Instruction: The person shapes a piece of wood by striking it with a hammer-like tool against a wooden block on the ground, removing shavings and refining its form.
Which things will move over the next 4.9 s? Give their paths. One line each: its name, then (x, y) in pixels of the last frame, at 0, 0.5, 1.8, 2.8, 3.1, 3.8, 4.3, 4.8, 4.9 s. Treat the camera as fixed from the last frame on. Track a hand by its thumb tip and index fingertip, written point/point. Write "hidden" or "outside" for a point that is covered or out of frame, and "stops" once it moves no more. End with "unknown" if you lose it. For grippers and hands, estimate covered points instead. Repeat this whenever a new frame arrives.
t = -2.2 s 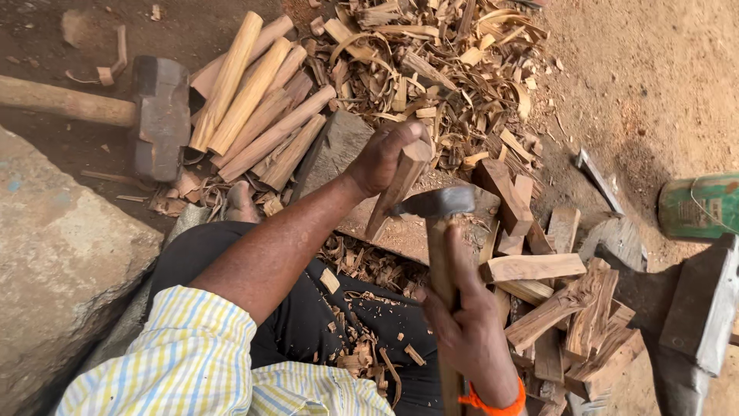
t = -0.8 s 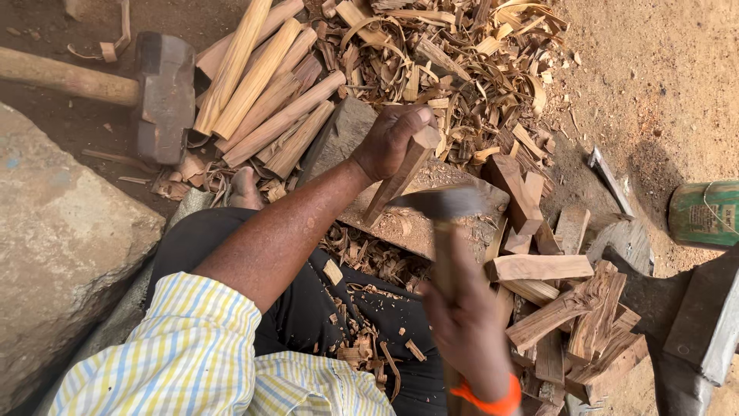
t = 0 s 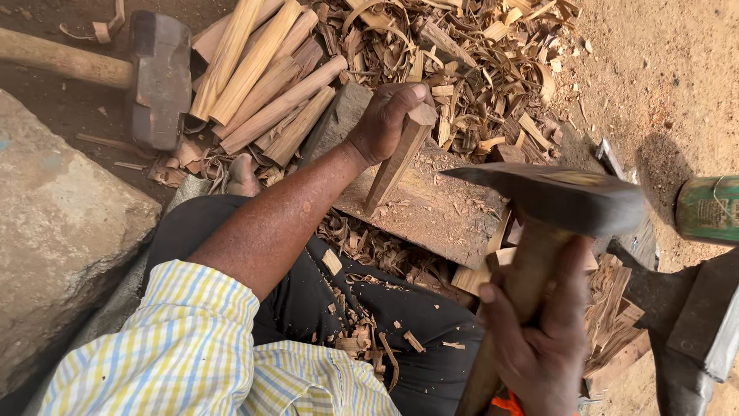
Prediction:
adze with steel head and wooden handle: (537, 254) (516, 249) (533, 239) (591, 256) (514, 229) (597, 257) (534, 245) (530, 250) (425, 230)
partly shaped wooden stick: (398, 159) (397, 158) (406, 173) (404, 166) (404, 167) (405, 167) (401, 165) (400, 161) (403, 158)
left hand: (414, 93)/(424, 120) (414, 93)/(426, 119) (433, 118)/(438, 144) (433, 113)/(434, 135) (431, 110)/(433, 133) (432, 110)/(432, 132) (425, 107)/(427, 129) stops
right hand: (493, 295)/(581, 246) (469, 294)/(533, 239) (472, 273)/(561, 212) (518, 294)/(620, 239) (482, 288)/(556, 225) (522, 295)/(652, 241) (488, 292)/(574, 228) (480, 290)/(563, 229) (413, 276)/(439, 212)

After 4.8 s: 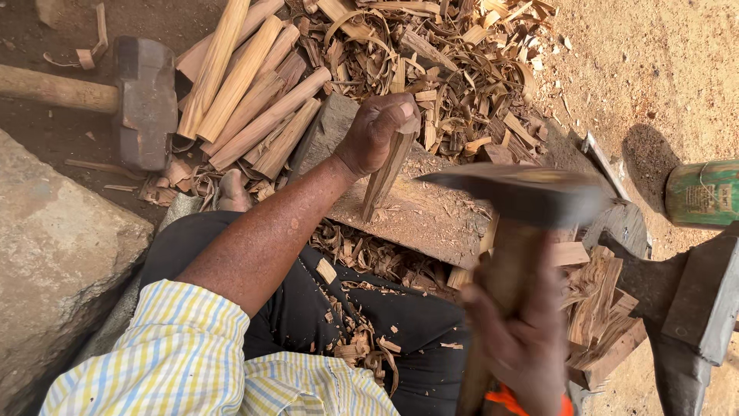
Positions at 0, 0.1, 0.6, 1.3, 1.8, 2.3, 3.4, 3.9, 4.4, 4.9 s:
adze with steel head and wooden handle: (516, 248) (418, 233) (412, 236) (469, 264) (460, 281) (466, 328) (519, 304) (510, 277) (505, 272) (503, 267)
partly shaped wooden stick: (389, 168) (392, 165) (388, 163) (384, 165) (384, 214) (384, 347) (434, 407) (428, 197) (424, 151) (427, 149)
left hand: (403, 110)/(413, 129) (406, 112)/(415, 131) (397, 104)/(406, 127) (385, 88)/(401, 109) (420, 185)/(378, 161) (382, 364)/(375, 317) (464, 361)/(449, 314) (495, 138)/(464, 125) (449, 79)/(450, 80) (480, 93)/(460, 79)
right hand: (471, 290)/(545, 227) (408, 280)/(430, 215) (397, 280)/(422, 215) (447, 304)/(489, 251) (436, 319)/(482, 266) (444, 365)/(487, 311) (485, 338)/(537, 290) (478, 319)/(523, 268) (476, 306)/(506, 262) (473, 299)/(496, 263)

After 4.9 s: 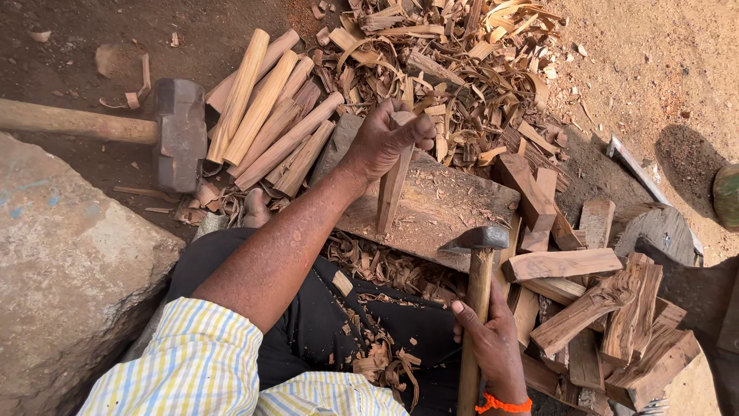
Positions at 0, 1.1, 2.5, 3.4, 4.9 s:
adze with steel head and wooden handle: (480, 272) (436, 231) (461, 226) (523, 235) (488, 231)
partly shaped wooden stick: (394, 173) (394, 181) (401, 189) (398, 187) (390, 187)
left hand: (425, 125)/(418, 113) (413, 132)/(425, 150) (422, 149)/(430, 165) (423, 143)/(432, 155) (413, 141)/(422, 156)
right hand: (453, 302)/(476, 269) (419, 277)/(451, 211) (444, 280)/(486, 212) (480, 283)/(560, 212) (456, 282)/(508, 206)

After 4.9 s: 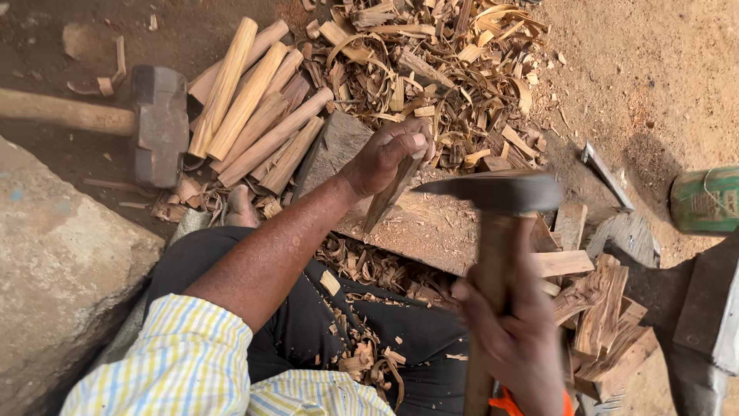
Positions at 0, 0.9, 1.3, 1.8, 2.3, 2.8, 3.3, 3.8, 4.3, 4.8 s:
adze with steel head and wooden handle: (498, 240) (440, 237) (422, 243) (407, 245) (502, 242) (515, 248) (513, 247) (489, 253) (490, 247) (449, 252)
partly shaped wooden stick: (394, 187) (398, 184) (396, 178) (393, 179) (394, 182) (392, 182) (391, 176) (389, 178) (390, 172) (387, 170)
left hand: (422, 141)/(428, 157) (418, 130)/(426, 145) (420, 136)/(427, 148) (415, 127)/(426, 142) (429, 142)/(430, 152) (418, 131)/(423, 143) (412, 126)/(416, 140) (411, 121)/(413, 135) (409, 119)/(413, 133) (425, 123)/(416, 126)
right hand: (461, 290)/(519, 217) (418, 279)/(456, 216) (412, 282)/(436, 222) (401, 288)/(417, 225) (457, 290)/(504, 231) (479, 291)/(547, 230) (459, 287)/(513, 225) (459, 299)/(506, 239) (462, 290)/(520, 229) (426, 296)/(460, 235)

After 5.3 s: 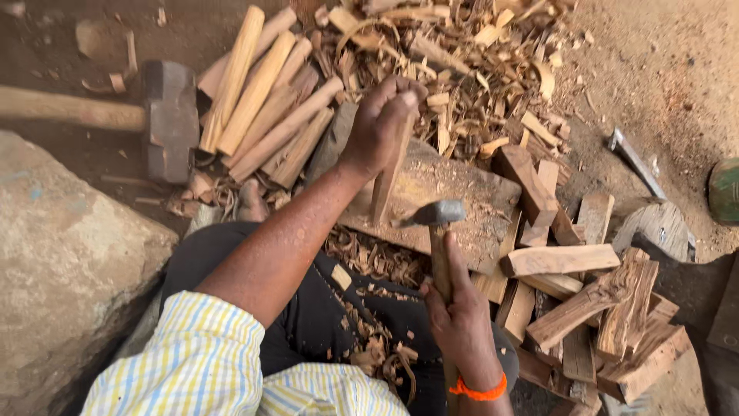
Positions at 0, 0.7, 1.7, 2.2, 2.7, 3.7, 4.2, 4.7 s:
adze with steel head and wooden handle: (440, 245) (442, 249) (447, 249) (463, 236) (514, 202) (489, 207) (486, 217) (454, 223)
partly shaped wooden stick: (391, 165) (402, 160) (397, 150) (410, 168) (413, 169) (402, 171) (397, 173) (394, 162)
left hand: (418, 101)/(414, 106) (434, 112)/(414, 100) (426, 85)/(406, 75) (431, 106)/(444, 132) (433, 119)/(443, 134) (425, 116)/(436, 126) (416, 116)/(431, 132) (412, 109)/(429, 126)
right hand: (431, 288)/(453, 234) (423, 283)/(456, 233) (430, 317)/(467, 262) (446, 310)/(474, 243) (471, 290)/(523, 216) (451, 288)/(493, 219) (451, 289)/(492, 223) (433, 304)/(458, 236)

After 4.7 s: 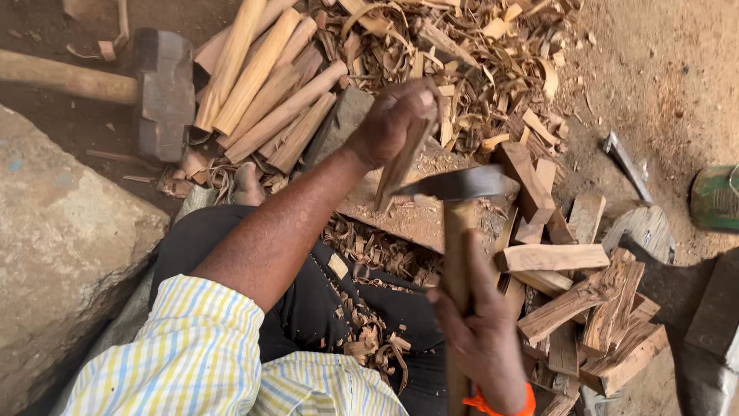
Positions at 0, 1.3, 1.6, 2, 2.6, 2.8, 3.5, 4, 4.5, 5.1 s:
adze with steel head and wooden handle: (460, 225) (435, 229) (500, 228) (473, 227) (452, 237) (423, 238) (486, 202) (466, 209) (448, 219) (510, 224)
left hand: (423, 106)/(438, 124) (417, 109)/(432, 124) (413, 113)/(432, 126) (410, 100)/(422, 118) (410, 102)/(426, 117) (413, 82)/(432, 113) (426, 109)/(437, 136) (424, 105)/(434, 134) (419, 106)/(432, 130) (412, 99)/(426, 126)
right hand: (435, 307)/(464, 239) (419, 289)/(450, 225) (468, 296)/(533, 241) (443, 296)/(477, 239) (435, 295)/(477, 239) (409, 295)/(437, 239) (456, 276)/(509, 208) (440, 279)/(484, 209) (424, 291)/(450, 224) (461, 290)/(512, 232)

